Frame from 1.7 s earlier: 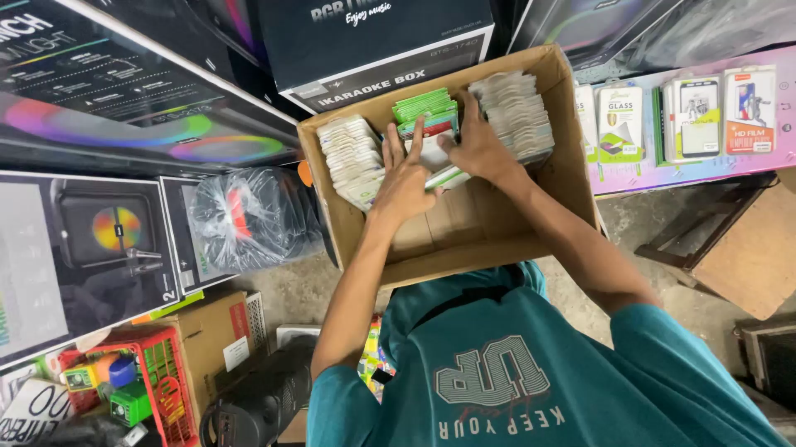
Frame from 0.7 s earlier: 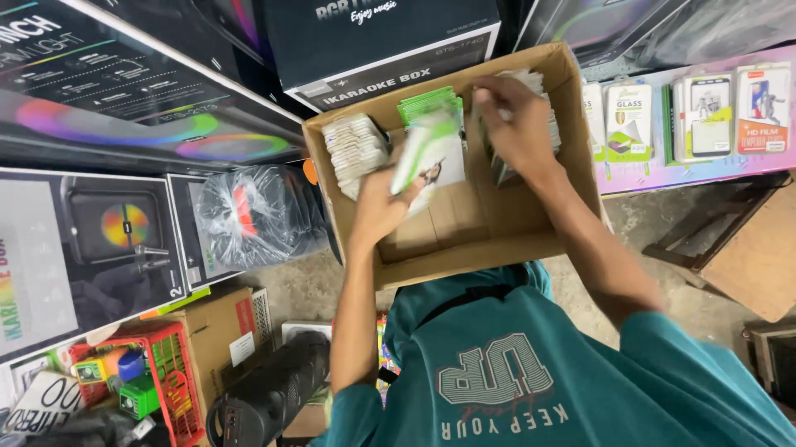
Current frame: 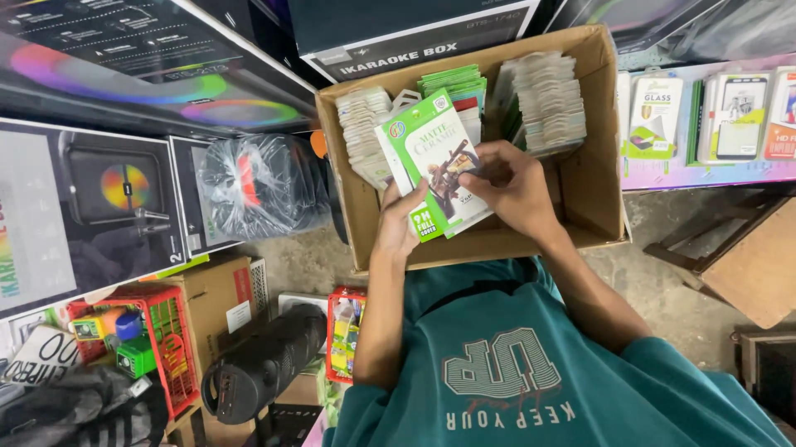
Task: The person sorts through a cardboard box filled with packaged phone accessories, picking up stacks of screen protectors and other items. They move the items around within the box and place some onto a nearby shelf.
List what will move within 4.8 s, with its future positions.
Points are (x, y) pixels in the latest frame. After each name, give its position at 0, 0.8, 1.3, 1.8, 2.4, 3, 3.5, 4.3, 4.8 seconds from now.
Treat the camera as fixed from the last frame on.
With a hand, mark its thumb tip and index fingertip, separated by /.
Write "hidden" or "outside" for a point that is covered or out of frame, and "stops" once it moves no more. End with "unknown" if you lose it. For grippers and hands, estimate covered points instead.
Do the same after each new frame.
green Matte Ceramic screen protector pack: (435, 161) (566, 24) (514, 53) (460, 108) hidden hidden hidden hidden hidden
white and green 9H tempered glass pack: hidden (481, 158) (487, 156) (488, 176) (447, 143) (425, 168) (441, 170) (636, 119) (765, 54)
clear white screen protector pack: hidden hidden hidden hidden hidden hidden (388, 157) (467, 153) (556, 150)
left hand: (425, 182)/(433, 165) (462, 182)/(467, 167) (464, 179)/(467, 173) (466, 197)/(470, 185) (440, 165)/(443, 151) (386, 179)/(416, 166) (409, 189)/(419, 171) (480, 181)/(476, 139) (548, 194)/(550, 118)
right hand: (463, 182)/(472, 159) (636, 8)/(639, 23) (557, 35)/(561, 46) (478, 112)/(486, 100) (543, 75)/(539, 56) (444, 188)/(451, 150) (461, 178)/(466, 149) (684, 91)/(712, 53) outside

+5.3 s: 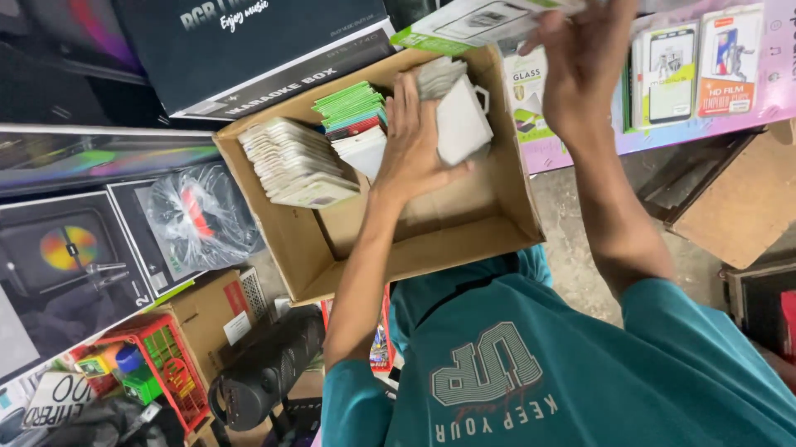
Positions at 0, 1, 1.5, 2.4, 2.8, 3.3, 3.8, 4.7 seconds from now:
clear white screen protector pack: (460, 122) (464, 135) (381, 221) (516, 66) (472, 40) (406, 75) hidden hidden
left hand: (472, 167)/(433, 96) (461, 178)/(448, 109) (364, 240)/(422, 194) (391, 177)/(382, 137) (453, 110)/(401, 71) (451, 126)/(405, 85) (444, 113)/(386, 75) (417, 106)/(388, 94)
right hand: (551, 12)/outside (512, 107)/(489, 70) (408, 175)/(392, 141) (590, 63)/(589, 84) (546, 33)/(551, 29) (434, 72)/(417, 60) (474, 176)/(484, 117) (474, 184)/(499, 121)

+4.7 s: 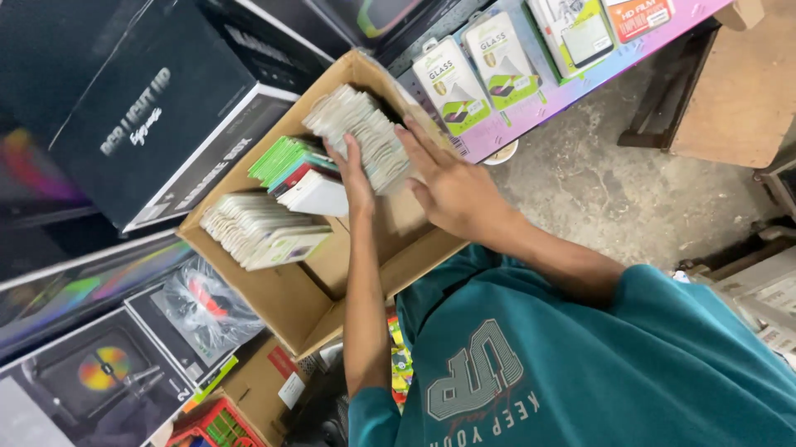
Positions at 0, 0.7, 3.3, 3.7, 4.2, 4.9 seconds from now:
orange and white HD Film pack: (637, 10) (637, 10) outside (516, 58) (232, 329) outside
white and red Glass 5D pack: hidden hidden hidden hidden (276, 286) (261, 340)
left hand: (349, 135)/(326, 132) (365, 240)/(338, 221) (367, 250)/(353, 234) (377, 247)/(355, 221) (287, 314)/(308, 275) (279, 353)/(276, 331)
right hand: (411, 189)/(404, 126) (439, 114)/(470, 62) (623, 11)/outside (528, 123)/(564, 38) (318, 312)/(287, 258) (248, 299)/(243, 279)

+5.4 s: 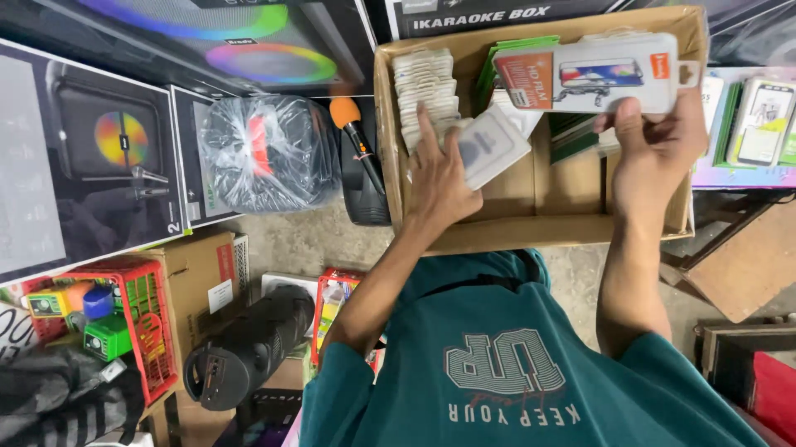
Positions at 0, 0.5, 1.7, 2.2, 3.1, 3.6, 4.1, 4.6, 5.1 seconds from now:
orange and white HD Film pack: (591, 77) (486, 62) hidden hidden hidden hidden hidden hidden hidden
white and red Glass 5D pack: hidden hidden (519, 158) (559, 140) (516, 146) (429, 154) (437, 146) stops
Full Glass pack with green and pink label: hidden hidden (476, 125) (496, 154) (425, 182) (383, 184) (499, 170) (527, 165) (547, 146)
left hand: (473, 187)/(454, 123) (469, 204)/(450, 135) (497, 159)/(509, 153) (518, 179)/(516, 160) (450, 201)/(445, 179) (400, 195)/(383, 179) (508, 185)/(503, 166) (534, 180)/(529, 160) (515, 186)/(512, 171)
right hand: (627, 95)/(640, 89) (531, 68)/(527, 55) (531, 157)/(543, 128) (584, 126)/(592, 105) (557, 108)/(554, 92) (461, 145)/(459, 131) (528, 133)/(519, 131) (561, 128)/(552, 130) (587, 104)/(583, 102)

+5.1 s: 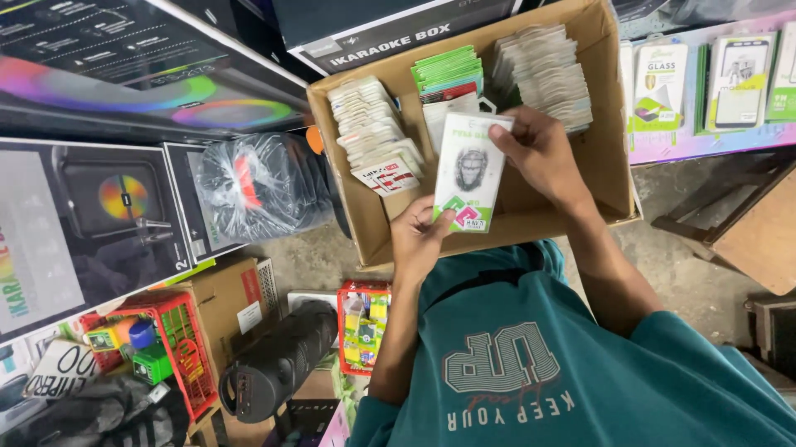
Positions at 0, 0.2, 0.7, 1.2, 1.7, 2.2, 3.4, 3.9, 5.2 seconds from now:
white and red Glass 5D pack: (388, 175) (388, 175) (388, 184) (381, 195) (380, 184) (394, 167) stops
Full Glass pack with green and pink label: (470, 171) (475, 159) (477, 147) (456, 143) (455, 176) (617, 137) hidden hidden hidden
white and green 9H tempered glass pack: (785, 72) (785, 72) (785, 72) (785, 72) (785, 72) (785, 72) (785, 72) (785, 72) outside
left hand: (450, 212)/(447, 196) (414, 196)/(400, 172) (399, 200)/(376, 167) (398, 222)/(374, 193) (393, 213)/(372, 180) (546, 97)/(528, 41) (646, 70)/(613, 15) (621, 55)/(559, 14) (616, 115)/(594, 70)
right hand: (494, 130)/(493, 128) (497, 128)/(500, 128) (508, 122)/(509, 124) (488, 116)/(489, 119) (472, 131)/(477, 127) (663, 84)/(661, 67) (699, 18)/outside (773, 96)/outside outside

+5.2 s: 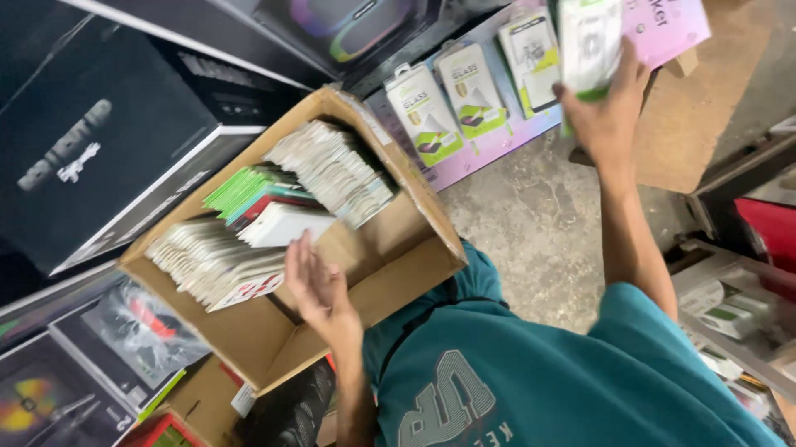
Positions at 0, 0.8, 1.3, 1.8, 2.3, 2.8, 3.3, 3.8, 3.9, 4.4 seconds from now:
white and green 9H tempered glass pack: (590, 47) (359, 226) (356, 237) (317, 281) (370, 260) (383, 131) (265, 151) (257, 182) (253, 179) (262, 175)
left hand: (336, 263)/(288, 243) (353, 296)/(325, 264) (335, 304)/(320, 282) (323, 306)/(355, 270) (340, 286)/(340, 263) (352, 193)/(274, 169) (355, 207)/(275, 191) (354, 206)/(274, 187) (351, 206)/(273, 184) (334, 191)/(249, 180)
right hand: (556, 95)/(616, 34) (363, 262)/(352, 231) (365, 274)/(360, 262) (357, 376)/(326, 354) (379, 317)/(362, 270) (418, 165)/(424, 152) (286, 149)/(278, 140) (308, 180)/(287, 167) (323, 187)/(305, 174) (361, 320)/(348, 306)

